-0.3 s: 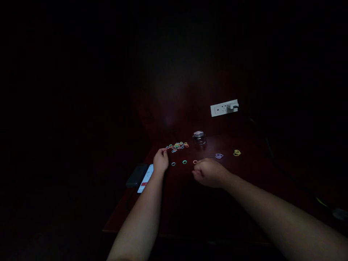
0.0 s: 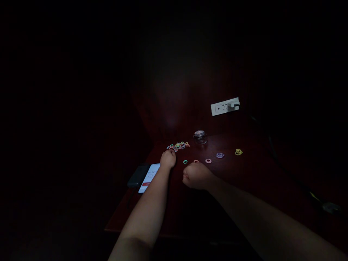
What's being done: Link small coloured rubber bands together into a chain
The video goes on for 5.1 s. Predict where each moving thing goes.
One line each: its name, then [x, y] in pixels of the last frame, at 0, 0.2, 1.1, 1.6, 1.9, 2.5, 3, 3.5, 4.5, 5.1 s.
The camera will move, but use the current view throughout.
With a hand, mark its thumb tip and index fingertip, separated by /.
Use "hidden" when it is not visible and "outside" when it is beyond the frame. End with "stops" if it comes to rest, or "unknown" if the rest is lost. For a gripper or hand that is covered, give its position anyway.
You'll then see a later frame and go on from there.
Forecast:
light blue rubber band: hidden hidden [190, 160] [195, 164] [196, 168] [197, 168] [196, 165] stops
left hand: [174, 152]/[175, 152] [176, 151]/[176, 151] [191, 162]/[189, 160] [196, 168]/[193, 164] [198, 172]/[196, 166] [198, 173]/[197, 168] [197, 168]/[193, 164] [198, 170]/[194, 165] [197, 165]/[195, 165] [196, 164]/[195, 164]
right hand: [186, 178]/[188, 180] [193, 171]/[197, 176] [197, 162]/[193, 156] [198, 165]/[197, 165] [196, 167]/[198, 168] [199, 169]/[200, 169] [198, 168]/[200, 168] [199, 164]/[202, 165] [198, 165]/[198, 166] [197, 164]/[199, 166]

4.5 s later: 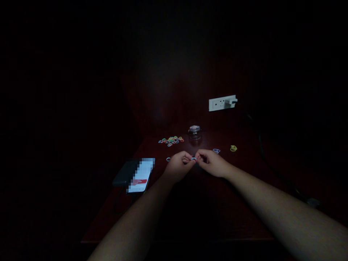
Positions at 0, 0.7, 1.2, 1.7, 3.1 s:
left hand: [196, 161]/[193, 162] [195, 161]/[193, 161] [193, 158]/[191, 158] [192, 158]/[190, 153] [191, 157]/[191, 158]
right hand: [197, 162]/[197, 163] [196, 161]/[198, 162] [209, 103]/[207, 114] [161, 139]/[168, 143] [189, 156]/[192, 160]

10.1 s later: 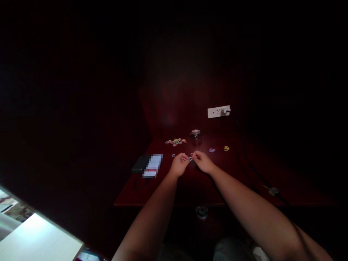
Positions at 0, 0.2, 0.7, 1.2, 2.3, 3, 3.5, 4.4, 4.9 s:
left hand: [189, 161]/[188, 160] [190, 160]/[189, 160] [190, 161]/[189, 161] [190, 160]/[190, 159] [190, 159]/[190, 160] [194, 163]/[193, 160] stops

